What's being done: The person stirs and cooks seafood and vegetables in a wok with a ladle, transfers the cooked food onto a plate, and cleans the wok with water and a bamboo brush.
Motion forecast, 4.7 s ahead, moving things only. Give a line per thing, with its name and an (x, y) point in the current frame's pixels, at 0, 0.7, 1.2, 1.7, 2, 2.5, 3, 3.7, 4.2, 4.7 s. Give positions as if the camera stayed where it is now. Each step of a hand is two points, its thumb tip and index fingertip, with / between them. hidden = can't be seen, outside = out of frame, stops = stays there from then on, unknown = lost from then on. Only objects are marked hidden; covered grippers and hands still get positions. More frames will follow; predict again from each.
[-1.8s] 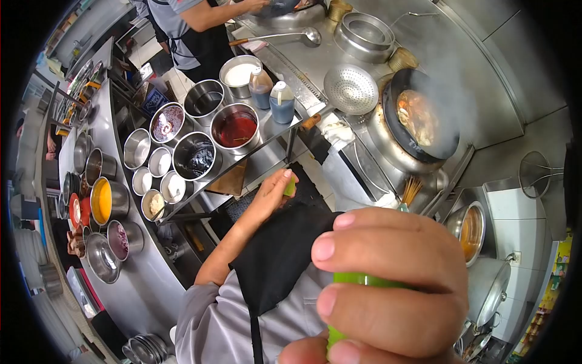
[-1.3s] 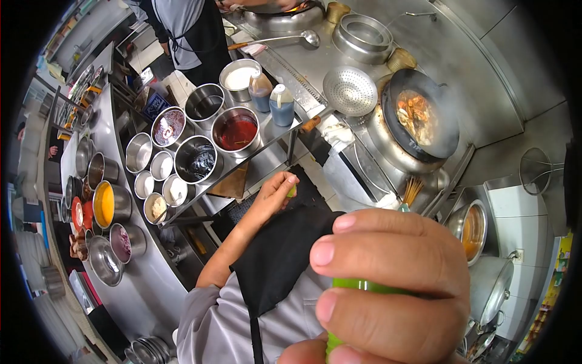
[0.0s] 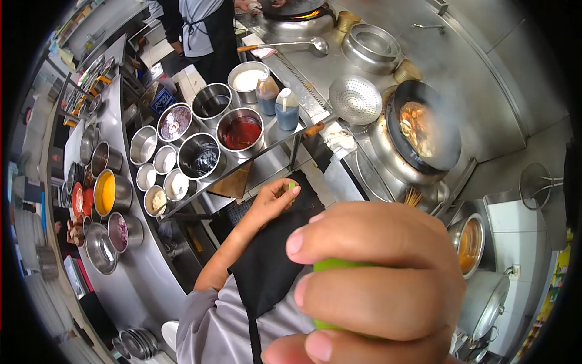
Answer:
small green jar: (341, 282) (398, 276) (413, 210) (417, 239) (374, 287) (238, 224) (247, 245) (244, 240) (237, 246) (212, 280)
small green lid: (292, 186) (295, 187) (296, 191) (286, 195) (267, 206) (220, 238) (235, 244) (232, 238) hidden hidden
left hand: (298, 188)/(298, 187) (303, 194)/(298, 183) (299, 186)/(301, 187) (291, 194)/(293, 196) (274, 206)/(273, 201) (234, 243)/(215, 223) (246, 252)/(237, 243) (236, 253)/(227, 235) (234, 263)/(222, 243) (213, 297)/(202, 287)
right hand: (302, 323)/(329, 298) (338, 310)/(376, 293) (356, 221)/(393, 190) (381, 297)/(401, 268) (332, 325)/(351, 308) (223, 238)/(224, 219) (221, 231)/(219, 225) (216, 221)/(219, 228) (217, 219)/(218, 226) (178, 251)/(187, 266)

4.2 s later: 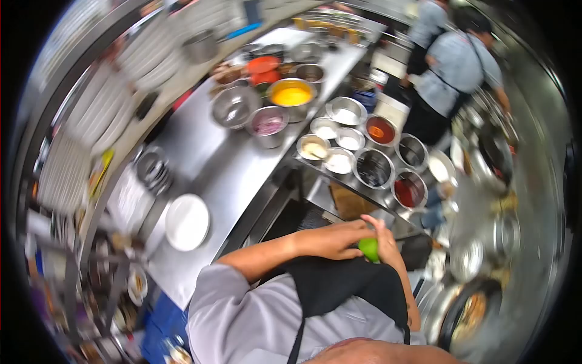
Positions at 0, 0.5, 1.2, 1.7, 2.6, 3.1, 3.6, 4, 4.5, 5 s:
small green jar: (369, 248) (334, 244) (68, 230) (71, 233) hidden hidden hidden hidden hidden hidden
long steel ladle: hidden hidden hidden hidden outside outside outside (464, 339) (471, 336) (470, 336)
white cloth: (436, 265) (436, 265) (436, 265) (436, 265) (436, 265) (437, 270) (440, 268) (449, 307) stops
left hand: (362, 254)/(375, 237) (330, 254)/(330, 240) (66, 228)/(62, 227) (68, 236)/(57, 226) (362, 253)/(367, 248) (431, 281)/(445, 271) (449, 276)/(453, 276) (468, 302)/(460, 313) (461, 316)/(459, 315) (463, 316)/(461, 317)
right hand: (380, 221)/(363, 222) (345, 203)/(317, 213) (309, 204)/(296, 217) (312, 203)/(301, 213) (400, 348)/(407, 352) (374, 362)/outside outside (450, 339)/(446, 340) (457, 337)/(454, 340) (441, 357)/(446, 357)

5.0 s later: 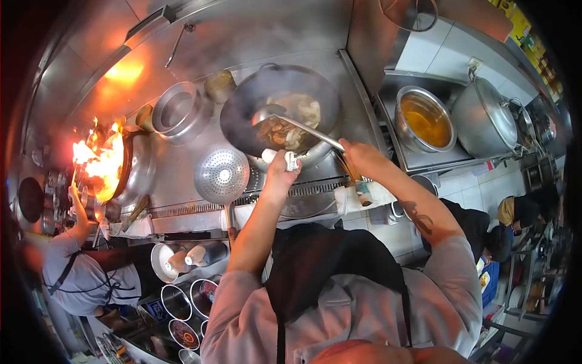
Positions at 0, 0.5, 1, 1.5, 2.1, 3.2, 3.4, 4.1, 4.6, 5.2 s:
black wok: (280, 113) (282, 116) (280, 116) (281, 118) (278, 109) (280, 119) (281, 116) (280, 116) (281, 134) (277, 120)
long steel ladle: (305, 128) (313, 139) (313, 143) (315, 130) (329, 105) (309, 150) (315, 136) (316, 146) (315, 120) (317, 149)
white cloth: (284, 159) (284, 167) (280, 169) (281, 172) (279, 155) (284, 172) (285, 173) (280, 165) (290, 206) (278, 173)
left hand: (284, 148)/(287, 148) (286, 158)/(288, 158) (283, 157)/(285, 156) (280, 161)/(284, 162) (282, 145)/(282, 147) (286, 158)/(290, 159) (287, 164)/(290, 166) (280, 152)/(285, 150) (291, 194)/(294, 195) (278, 158)/(283, 159)
right hand: (349, 155)/(346, 145) (356, 163)/(348, 151) (363, 170)/(355, 153) (353, 154)/(348, 143) (363, 132)/(362, 123) (365, 170)/(358, 157) (353, 158)/(348, 146) (364, 168)/(358, 156) (355, 146)/(354, 139) (370, 172)/(362, 156)

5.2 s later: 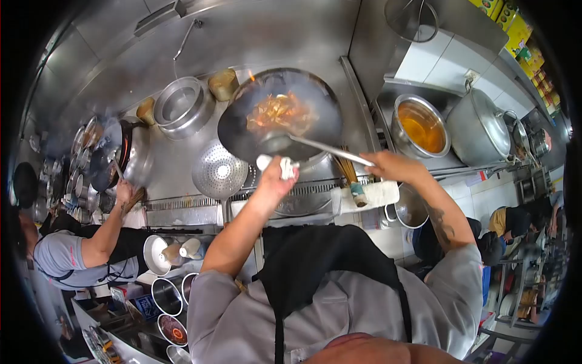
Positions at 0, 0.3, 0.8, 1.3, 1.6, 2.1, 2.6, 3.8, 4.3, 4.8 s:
black wok: (279, 119) (281, 132) (277, 108) (275, 108) (277, 117) (282, 130) (281, 132) (280, 120) (279, 111) (280, 114)
long steel ladle: (318, 146) (322, 125) (334, 101) (297, 131) (304, 132) (318, 134) (316, 143) (318, 130) (333, 121) (316, 144)
white cloth: (280, 167) (285, 198) (278, 152) (279, 152) (281, 164) (287, 193) (288, 199) (279, 177) (273, 152) (277, 155)
left hand: (279, 154)/(284, 155) (287, 187)/(290, 190) (281, 145)/(281, 145) (283, 144)/(283, 145) (284, 153)/(286, 153) (289, 184)/(294, 187) (288, 185)/(294, 187) (280, 168)/(283, 171) (277, 145)/(278, 145) (279, 146)/(281, 147)
right hand: (367, 170)/(360, 155) (357, 156)/(357, 146) (355, 128)/(357, 121) (334, 154)/(329, 141) (352, 159)/(346, 144) (354, 161)/(350, 146) (355, 165)/(351, 152) (352, 155)/(350, 145) (363, 161)/(364, 146) (359, 171)/(353, 158)

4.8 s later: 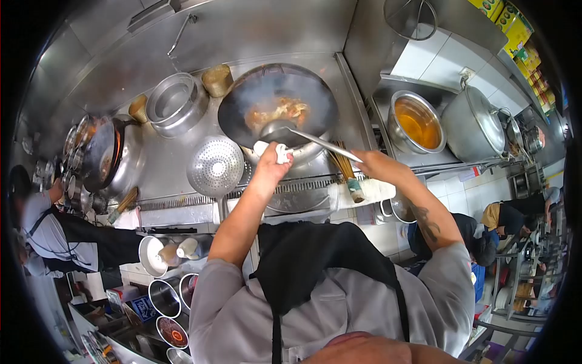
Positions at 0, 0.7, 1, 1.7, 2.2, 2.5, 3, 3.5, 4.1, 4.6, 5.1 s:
black wok: (277, 109) (279, 112) (280, 112) (273, 105) (272, 104) (276, 113) (280, 123) (280, 126) (276, 112) (277, 114) (275, 108)
long steel ladle: (316, 140) (308, 132) (311, 138) (330, 94) (291, 123) (306, 128) (318, 126) (315, 133) (310, 135) (314, 137) (320, 118)
white cloth: (275, 151) (277, 160) (276, 158) (277, 148) (276, 149) (283, 162) (286, 186) (285, 196) (274, 161) (275, 162) (271, 152)
left hand: (277, 142)/(279, 143) (277, 151)/(281, 153) (279, 149)/(283, 151) (281, 139)/(280, 141) (282, 141)/(280, 141) (284, 151)/(288, 151) (290, 179)/(293, 181) (285, 179)/(289, 181) (275, 151)/(278, 153) (277, 152)/(279, 153) (276, 146)/(276, 147)
right hand: (359, 167)/(353, 154) (347, 160)/(343, 148) (349, 160)/(345, 151) (350, 119)/(351, 112) (325, 145)/(320, 132) (353, 154)/(346, 138) (349, 150)/(347, 139) (353, 156)/(348, 145) (351, 158)/(345, 147) (355, 162)/(349, 153) (354, 145)/(353, 135)

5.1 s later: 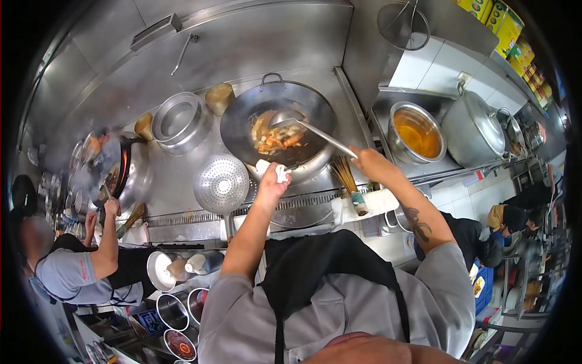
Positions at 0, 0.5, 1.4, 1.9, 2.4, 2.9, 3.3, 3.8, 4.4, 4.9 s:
long steel ladle: (321, 136) (304, 117) (314, 155) (314, 145) (313, 160) (316, 140) (313, 152) (316, 144) (328, 117) (293, 141)
white cloth: (275, 170) (280, 166) (283, 176) (280, 179) (276, 176) (280, 190) (275, 174) (276, 174) (277, 166) (277, 166)
left hand: (280, 163)/(279, 164) (285, 159)/(284, 160) (285, 167)/(288, 166) (285, 172)/(285, 173) (278, 166)/(280, 167) (282, 180)/(285, 184) (278, 164)/(279, 166) (279, 170)/(283, 172) (281, 159)/(281, 161) (283, 158)/(282, 159)
right hand: (355, 160)/(353, 151) (313, 133)/(316, 129) (359, 172)/(352, 161) (346, 163)/(344, 156) (356, 177)/(349, 166) (345, 161)/(343, 151) (350, 173)/(347, 163) (348, 164)/(344, 154) (347, 140)/(348, 130) (323, 160)/(320, 148)

